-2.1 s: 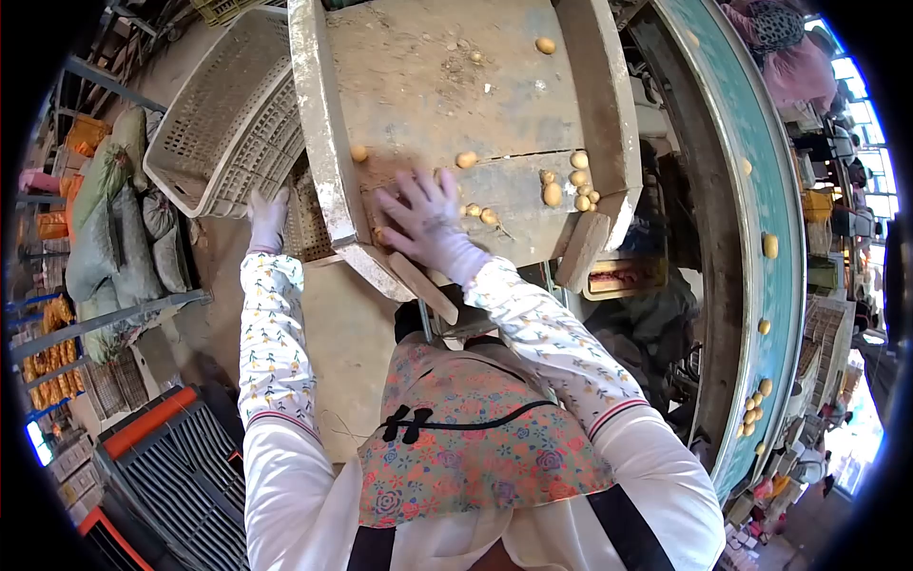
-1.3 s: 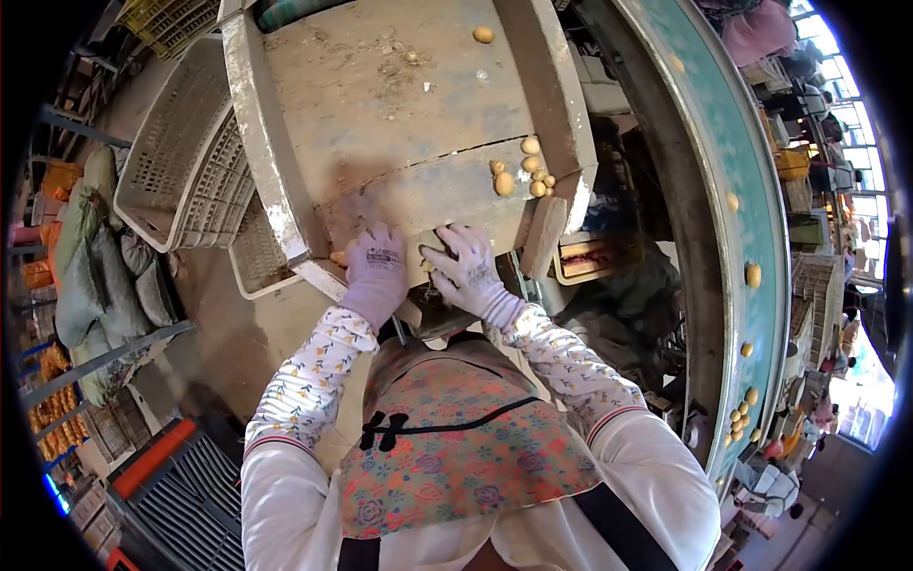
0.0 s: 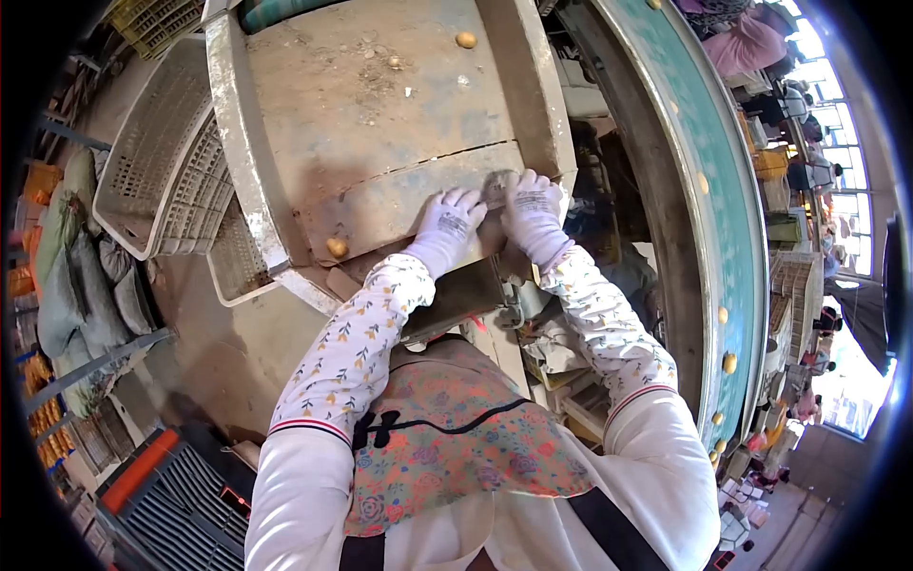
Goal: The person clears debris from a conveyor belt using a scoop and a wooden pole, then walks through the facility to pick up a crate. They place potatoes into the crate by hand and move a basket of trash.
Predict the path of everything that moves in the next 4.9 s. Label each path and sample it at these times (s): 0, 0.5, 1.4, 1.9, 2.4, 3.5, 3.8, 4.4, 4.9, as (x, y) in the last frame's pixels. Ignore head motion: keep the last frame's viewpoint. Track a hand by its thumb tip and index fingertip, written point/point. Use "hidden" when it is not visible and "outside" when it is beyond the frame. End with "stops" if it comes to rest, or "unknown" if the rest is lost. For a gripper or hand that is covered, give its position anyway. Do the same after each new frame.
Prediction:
green plastic scoop: hidden hidden outside outside outside (443, 290) (449, 289) (446, 286) (451, 300)
left hand: (471, 232)/(479, 208) (369, 257)/(370, 247) (362, 238)/(359, 217) (260, 139)/(206, 112) (258, 126)/(207, 105) (466, 345)/(474, 352) (469, 342)/(483, 345) (463, 338)/(482, 350) (460, 335)/(482, 344)
right hand: (510, 201)/(514, 185) (464, 222)/(468, 200) (433, 289)/(426, 266) outside outside (491, 338)/(471, 337) (446, 170)/(458, 121) (364, 142)/(349, 128) (433, 285)/(408, 280)

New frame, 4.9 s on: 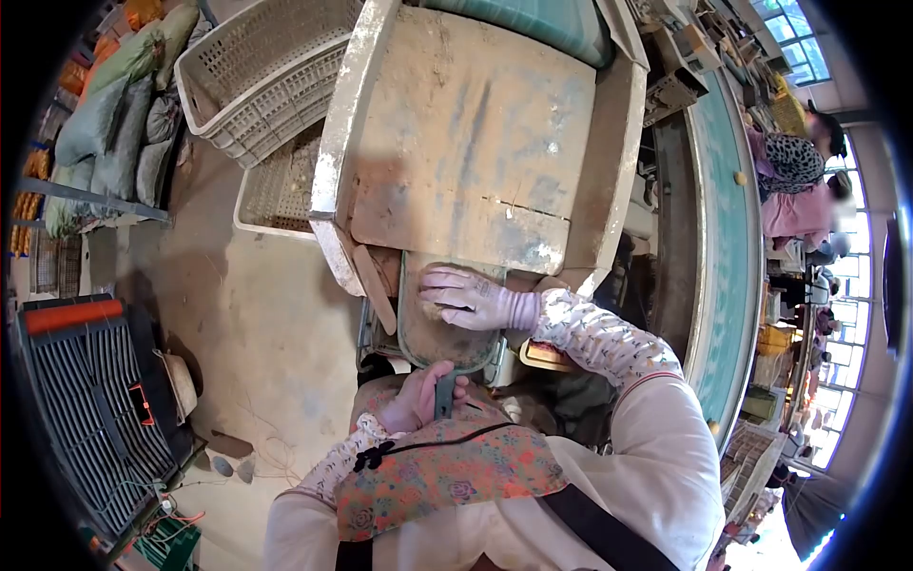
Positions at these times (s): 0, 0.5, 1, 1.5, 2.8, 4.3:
right hand: (446, 307)/(426, 291) (530, 52)/(562, 48) (401, 15)/(403, 0) (410, 189)/(397, 175) (389, 26)/(393, 8) (401, 265)/(373, 236)

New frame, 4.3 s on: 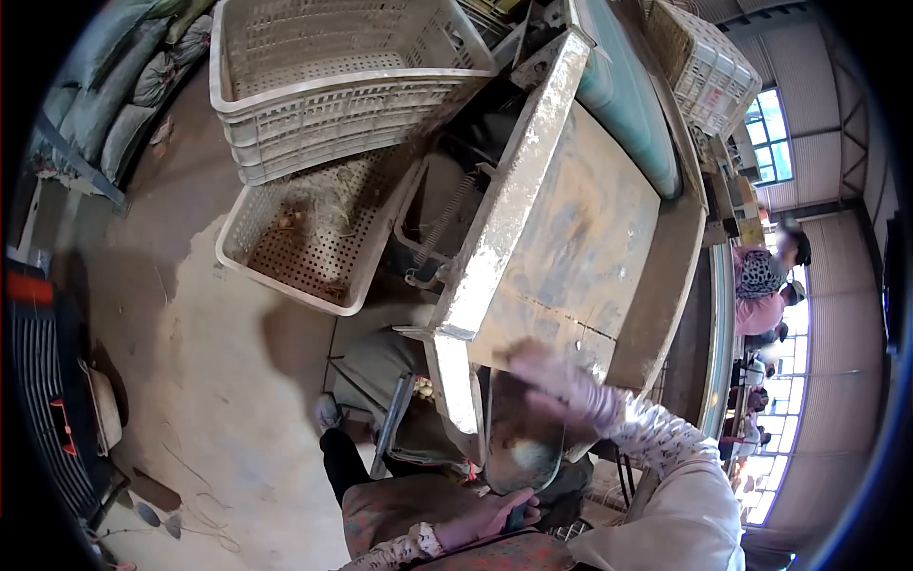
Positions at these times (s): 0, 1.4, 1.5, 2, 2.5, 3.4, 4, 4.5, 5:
green plastic scoop: (522, 443) (525, 497) (518, 494) (477, 501) (479, 471) (471, 457) (469, 455) (464, 459) (460, 463)
wooden flap board: (545, 334) (545, 334) (545, 334) (542, 347) (573, 320) stops
left hand: (527, 492)/(534, 502) (506, 535)/(506, 542) (493, 535)/(494, 542) (461, 547)/(464, 554) (466, 517)/(472, 525) (465, 498)/(470, 501) (462, 496)/(469, 505) (458, 495)/(464, 499) (456, 496)/(462, 503)
right hand: (524, 398)/(509, 367) (598, 514)/(608, 495) (599, 518)/(603, 500) (564, 391)/(579, 356) (604, 339)/(606, 317) (464, 361)/(452, 337) (478, 334)/(472, 308) (486, 413)/(469, 412) (503, 351)/(503, 318)

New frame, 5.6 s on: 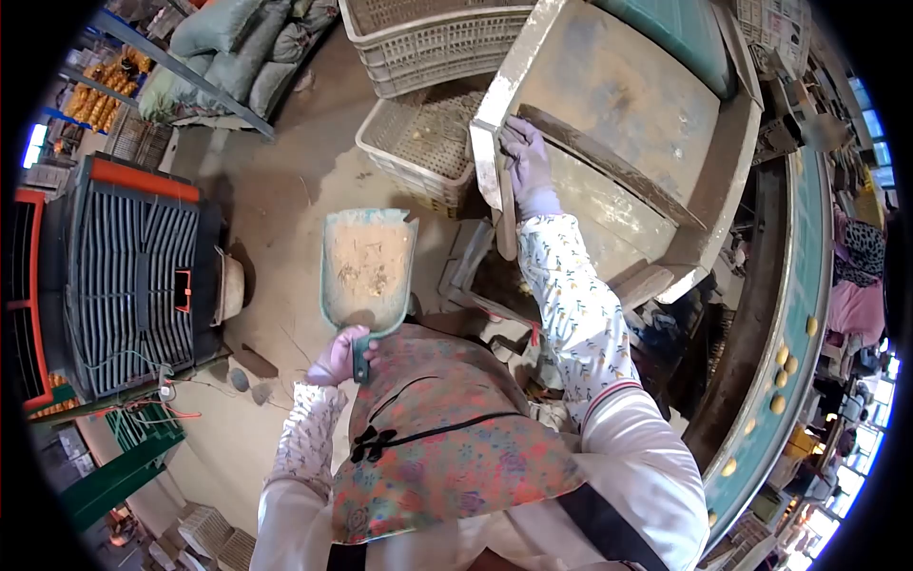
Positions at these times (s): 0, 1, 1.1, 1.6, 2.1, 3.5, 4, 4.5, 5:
green plastic scoop: (368, 271) (529, 101) (521, 101) (509, 123) (466, 118) (375, 105) (722, 390) (653, 109) (788, 102)
left hand: (360, 326)/(365, 333) (484, 111)/(485, 93) (482, 101)/(485, 82) (476, 118)/(488, 95) (418, 122)/(434, 100) (384, 59)/(383, 38) (505, 210)/(534, 133) (618, 104)/(608, 78) (547, 42)/(567, 31)
right hand: (509, 147)/(510, 120) (510, 142)/(513, 149) (512, 143)/(513, 152) (515, 156)/(514, 162) (512, 146)/(514, 152) (397, 172)/(388, 194) (639, 437)/(646, 428) (776, 218)/(780, 181) (842, 128)/(840, 123)

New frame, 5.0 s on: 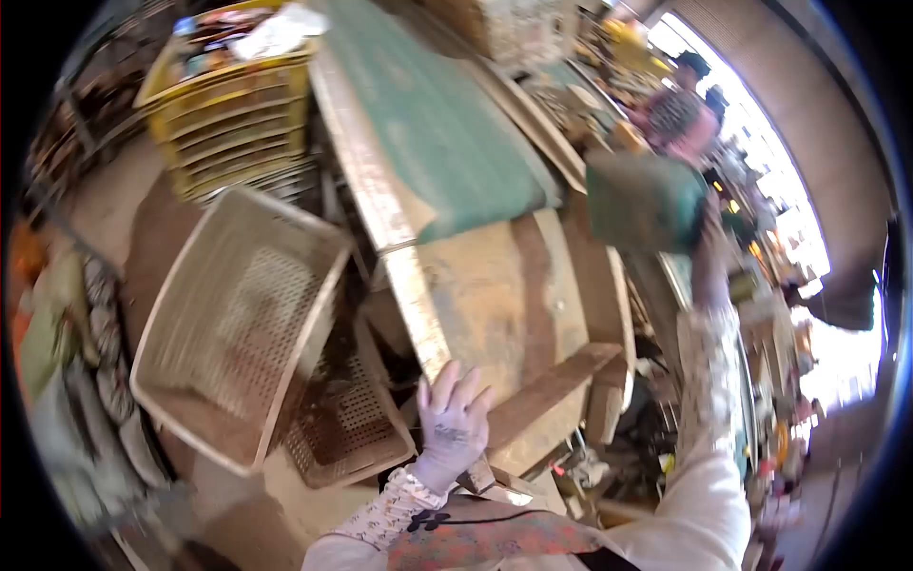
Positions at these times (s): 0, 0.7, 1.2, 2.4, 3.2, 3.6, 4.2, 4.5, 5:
green plastic scoop: (645, 203) (618, 146) (616, 150) (616, 150) (616, 150) (616, 150) hidden hidden hidden
long wooden pole: hidden hidden hidden hidden (228, 122) (228, 122) (228, 122) (228, 122) (229, 83)
left hand: (481, 412)/(488, 388) (483, 409)/(494, 395) (479, 421)/(487, 399) outside (82, 358)/(88, 364) (78, 261)/(79, 266) (99, 201)/(98, 206) (113, 174)/(115, 178) (164, 111)/(167, 115)
right hand: (713, 210)/(705, 194) (651, 117)/(660, 120) (595, 236)/(604, 214) (442, 427)/(481, 405) (195, 242)/(210, 227) (146, 234)/(154, 232) (174, 171)/(181, 174) (199, 136)/(203, 138) (194, 103)/(192, 105)

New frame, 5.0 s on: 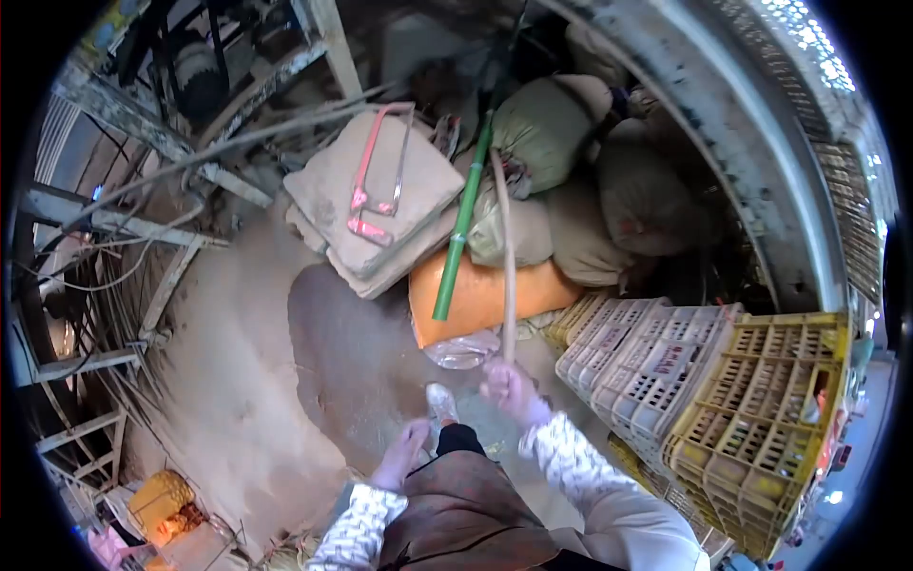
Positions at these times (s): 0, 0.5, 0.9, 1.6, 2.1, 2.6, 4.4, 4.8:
long wooden pole: (509, 264) (594, 381) (668, 513) (758, 520) (827, 239) (730, 48) (724, 103) (666, 37)
left hand: (429, 432)/(432, 422) (607, 353)/(598, 350) (673, 408)/(678, 429) unknown
right hand: (496, 375)/(491, 381) outside unknown

